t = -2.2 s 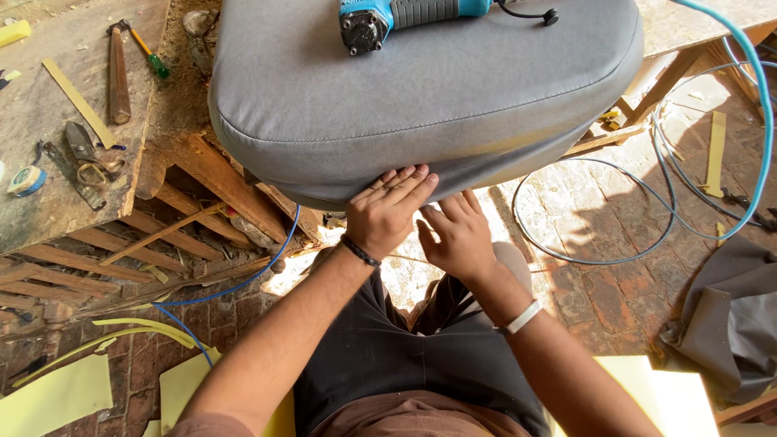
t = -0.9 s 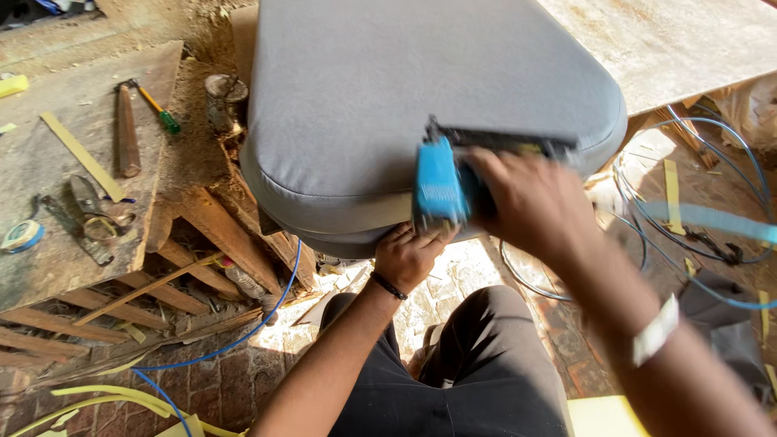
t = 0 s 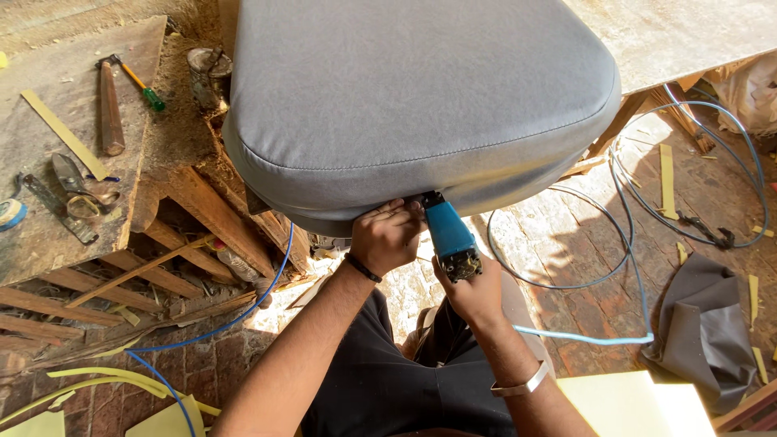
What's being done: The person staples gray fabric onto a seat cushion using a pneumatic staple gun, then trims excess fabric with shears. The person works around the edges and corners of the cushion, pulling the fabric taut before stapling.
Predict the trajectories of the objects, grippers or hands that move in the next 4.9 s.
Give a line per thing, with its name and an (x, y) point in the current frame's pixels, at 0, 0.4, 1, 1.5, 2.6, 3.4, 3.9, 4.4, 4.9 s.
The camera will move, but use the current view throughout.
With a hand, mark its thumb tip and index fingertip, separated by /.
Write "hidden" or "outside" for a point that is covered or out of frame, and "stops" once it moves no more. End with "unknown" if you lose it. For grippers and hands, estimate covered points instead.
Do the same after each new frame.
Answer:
blue pneumatic staple gun: (450, 235) (497, 230) (615, 149) (550, 89) (550, 89) (514, 284) (509, 275) (556, 273) (549, 260)
gray fabric-covered seat cushion: (419, 103) (427, 100) (509, 94) (511, 98) (506, 104) (498, 113) (494, 110) (487, 102) (465, 113)
left hand: (418, 216)/(419, 222) (287, 222)/(285, 216) (495, 255)/(456, 230) (447, 223)/(450, 216) (468, 235)/(479, 226) (459, 229)/(474, 227) (456, 228)/(470, 232) (483, 244)/(479, 225) (382, 249)/(372, 237)
right hand: (436, 262)/(446, 266) (472, 254)/(478, 258) (582, 178)/(636, 122) (547, 141)/(564, 115) (551, 197)/(548, 175) (503, 310)/(519, 266) (495, 292)/(506, 267) (526, 288)/(537, 284) (523, 282)/(532, 276)

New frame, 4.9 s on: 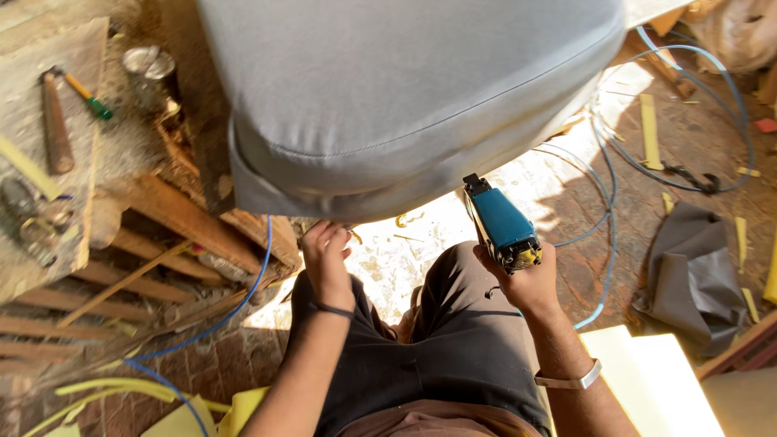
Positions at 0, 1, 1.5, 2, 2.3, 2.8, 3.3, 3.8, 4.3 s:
blue pneumatic staple gun: (501, 226) (425, 232) (482, 204) (531, 190) (432, 46) (580, 2) stops
gray fabric-covered seat cushion: (407, 85) (410, 102) (405, 94) (403, 76) (390, 61) (385, 47) (440, 42) (433, 43) (426, 48)
left hand: (340, 234)/(331, 223) (382, 222)/(390, 201) (384, 234)/(392, 202) (376, 237)/(392, 208) (369, 234)/(377, 203) (224, 95)/(252, 91) (474, 155)/(402, 100) (425, 181)/(437, 169) (478, 152)/(469, 152)
right hand: (476, 251)/(486, 243) (409, 255)/(423, 247) (455, 230)/(463, 221) (486, 208)/(506, 187) (399, 106)/(397, 18) (356, 132)/(355, 108) (602, 73)/(574, 65) (514, 146)/(520, 103) (504, 150)/(518, 107)

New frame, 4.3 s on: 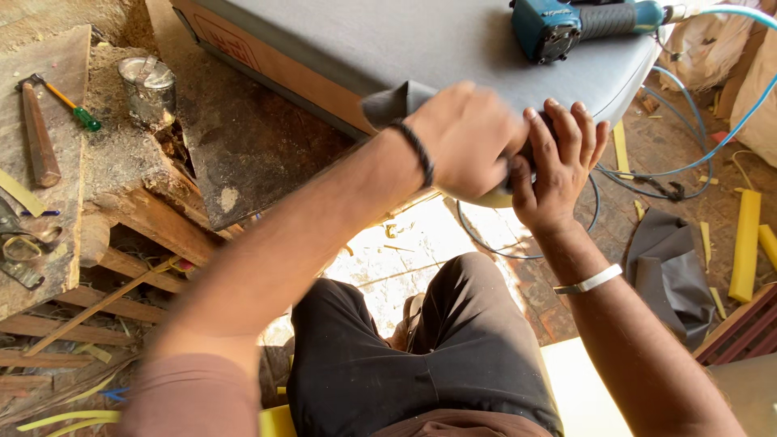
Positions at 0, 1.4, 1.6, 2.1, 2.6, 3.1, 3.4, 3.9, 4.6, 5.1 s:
blue pneumatic staple gun: (580, 23) (559, 72) (560, 81) (546, 81) (458, 238) (448, 223) (439, 214) (520, 254) (475, 229) (526, 244)
gray fabric-covered seat cushion: (443, 61) (417, 44) (418, 44) (425, 55) (418, 68) (417, 67) (414, 68) (420, 64) stops
left hand: (493, 158)/(485, 158) (426, 174)/(438, 173) (430, 192)/(439, 191) (421, 183)/(433, 184) (414, 184)/(427, 184) (413, 184)/(417, 187) (414, 181)/(416, 187) (471, 215)/(491, 193) (463, 216)/(466, 207) (460, 214)/(487, 196)
right hand: (517, 155)/(529, 116) (567, 113)/(562, 47) (548, 128)/(563, 49) (524, 136)/(555, 80) (462, 280)/(469, 216) (454, 259)/(466, 205) (449, 247)/(456, 201) (499, 274)/(510, 256) (472, 256)/(489, 213) (498, 265)/(507, 256)

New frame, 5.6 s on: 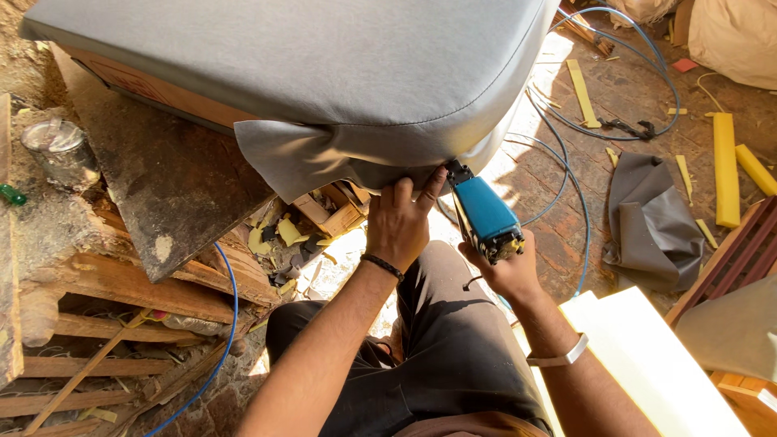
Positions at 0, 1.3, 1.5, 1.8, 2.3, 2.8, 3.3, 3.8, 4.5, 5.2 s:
blue pneumatic staple gun: (486, 215) (443, 233) (414, 224) (390, 215) (431, 173) (363, 19) outside outside outside (483, 93)
gray fabric-covered seat cushion: (316, 67) (322, 64) (321, 64) (322, 64) (288, 39) (284, 22) (313, 17) (284, 7) (284, 9) (296, 12)
left hand: (416, 201)/(442, 169) (384, 208)/(380, 160) (386, 212)/(376, 165) (392, 210)/(377, 200) (337, 176)/(324, 149) (284, 137)/(297, 138) (407, 111)/(410, 111) (406, 101)/(387, 98) (454, 102)/(461, 123) (454, 115)/(457, 126)
right hand: (459, 246)/(467, 230) (437, 257)/(439, 225) (408, 257)/(422, 205) (387, 247)/(402, 200) (421, 233)/(440, 135) (346, 80)/(346, 12) (469, 57)/(464, 41) (528, 29)/(512, 20) (525, 31)/outside (483, 139)/(488, 63)

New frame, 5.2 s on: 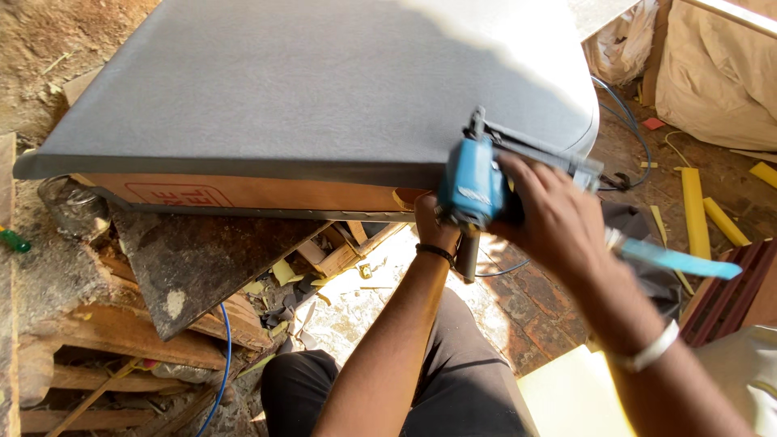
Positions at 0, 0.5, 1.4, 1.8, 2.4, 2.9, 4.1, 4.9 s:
blue pneumatic staple gun: (498, 182) (475, 228) (415, 225) (401, 242) (550, 126) (488, 91) (501, 233) (525, 265)
gray fabric-covered seat cushion: (328, 97) (329, 102) (332, 97) (338, 98) (324, 90) (329, 96) (316, 103) (324, 120)
left hand: (464, 188)/(466, 197) (461, 187)/(466, 192) (371, 167)/(377, 136) (330, 166)/(322, 131) (486, 188)/(466, 186) (444, 170)/(436, 172) (455, 174)/(427, 180) (463, 212)/(416, 191)
right hand: (497, 219)/(503, 159) (477, 256)/(488, 219) (420, 251)/(428, 214) (404, 272)/(407, 228) (548, 149)/(562, 101) (456, 133)/(478, 65) (517, 241)/(507, 210) (546, 285)/(524, 242)

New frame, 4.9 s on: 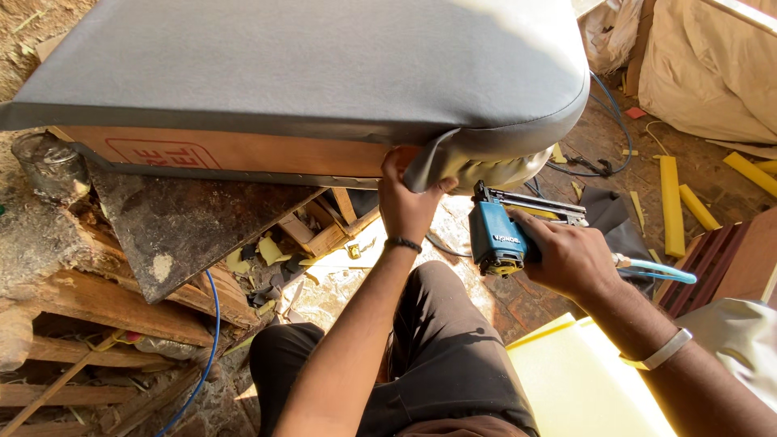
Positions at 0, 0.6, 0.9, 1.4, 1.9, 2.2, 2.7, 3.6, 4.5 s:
blue pneumatic staple gun: (512, 231) (480, 210) (481, 202) (487, 231) (465, 305) (438, 286) (442, 298) (384, 76) (289, 80)
gray fabric-covered seat cushion: (316, 79) (314, 73) (307, 71) (305, 70) (330, 79) (333, 72) (321, 72) (375, 129) (298, 100)
left hand: (454, 177)/(408, 156) (401, 167)/(401, 157) (413, 159)/(403, 155) (418, 161)/(405, 156) (488, 200)/(487, 206) (515, 209)/(507, 194) (469, 161)/(445, 152) (317, 210)/(314, 192) (195, 169)/(213, 171)
right hand: (532, 250)/(512, 208) (493, 217)/(489, 190) (498, 211)/(495, 184) (502, 238)/(483, 207) (439, 320)/(436, 303) (432, 316)/(433, 292) (438, 319)/(435, 287) (376, 117)/(370, 58) (261, 243)/(232, 158)

